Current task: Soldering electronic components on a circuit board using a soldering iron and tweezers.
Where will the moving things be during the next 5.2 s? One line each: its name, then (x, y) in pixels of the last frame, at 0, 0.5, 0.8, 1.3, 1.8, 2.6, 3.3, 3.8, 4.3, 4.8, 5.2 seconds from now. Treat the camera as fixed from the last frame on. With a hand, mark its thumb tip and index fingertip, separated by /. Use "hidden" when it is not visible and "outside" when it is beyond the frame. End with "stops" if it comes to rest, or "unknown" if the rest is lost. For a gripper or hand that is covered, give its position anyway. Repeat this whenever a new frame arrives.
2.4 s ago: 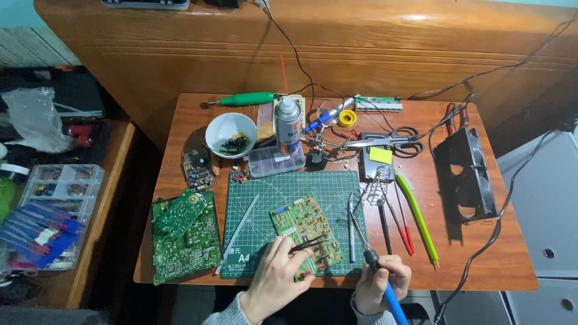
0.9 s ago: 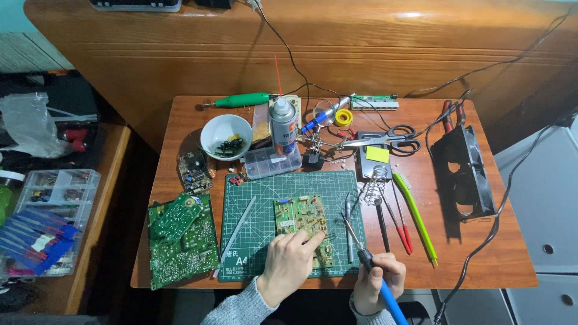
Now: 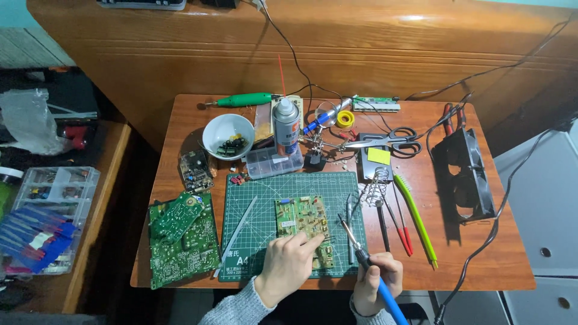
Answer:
blue-handled soldering iron: (373, 273) (372, 273) (371, 273) (371, 273) (371, 272) (345, 228) (327, 213) (317, 245) (332, 233) (336, 226) (332, 231)
black tweezers: (323, 240) (326, 242) (326, 242) (326, 241) (324, 242) (276, 208) (275, 196) (272, 203) stops
left hand: (308, 243)/(323, 236) (307, 245)/(326, 239) (310, 245)/(324, 236) (307, 244)/(326, 236) (303, 245)/(322, 238) (269, 217)/(278, 208) stops
right hand: (375, 265)/(373, 260) (374, 264)/(371, 260) (373, 264)/(371, 260) (373, 264)/(371, 260) (372, 264)/(370, 259) (325, 213)/(333, 219) (312, 211)/(316, 198) (311, 247)/(307, 232) (320, 230)/(323, 227) (321, 213)/(327, 217) (319, 222)/(324, 227)

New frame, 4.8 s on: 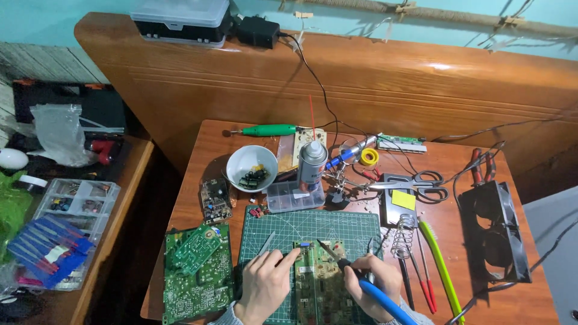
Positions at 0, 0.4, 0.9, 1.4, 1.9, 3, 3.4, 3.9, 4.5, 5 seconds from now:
right hand: (347, 267)/(353, 271) (343, 276)/(349, 282) stops

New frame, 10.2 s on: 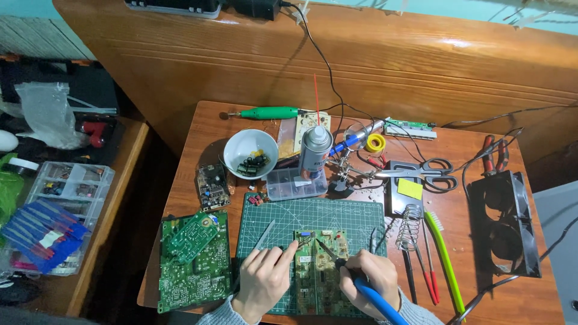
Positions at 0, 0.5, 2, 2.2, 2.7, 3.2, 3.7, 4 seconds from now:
left hand: (283, 252)/(296, 243) (282, 251)/(295, 242) (287, 253)/(296, 242) (284, 253)/(298, 243) (285, 254)/(297, 243) (287, 254)/(300, 243) (298, 264)/(308, 255) (302, 265)/(304, 259)

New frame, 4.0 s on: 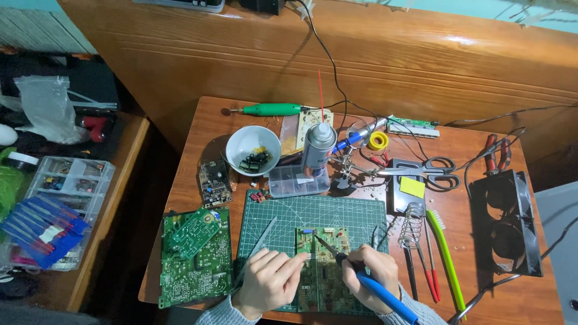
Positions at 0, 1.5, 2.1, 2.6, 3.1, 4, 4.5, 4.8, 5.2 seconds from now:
left hand: (305, 262)/(306, 256) (292, 254)/(297, 243) stops
right hand: (345, 261)/(348, 266) (342, 264)/(346, 269) (342, 265)/(345, 269) (343, 266)/(347, 269) (342, 265)/(345, 270) (337, 268)/(345, 271) stops

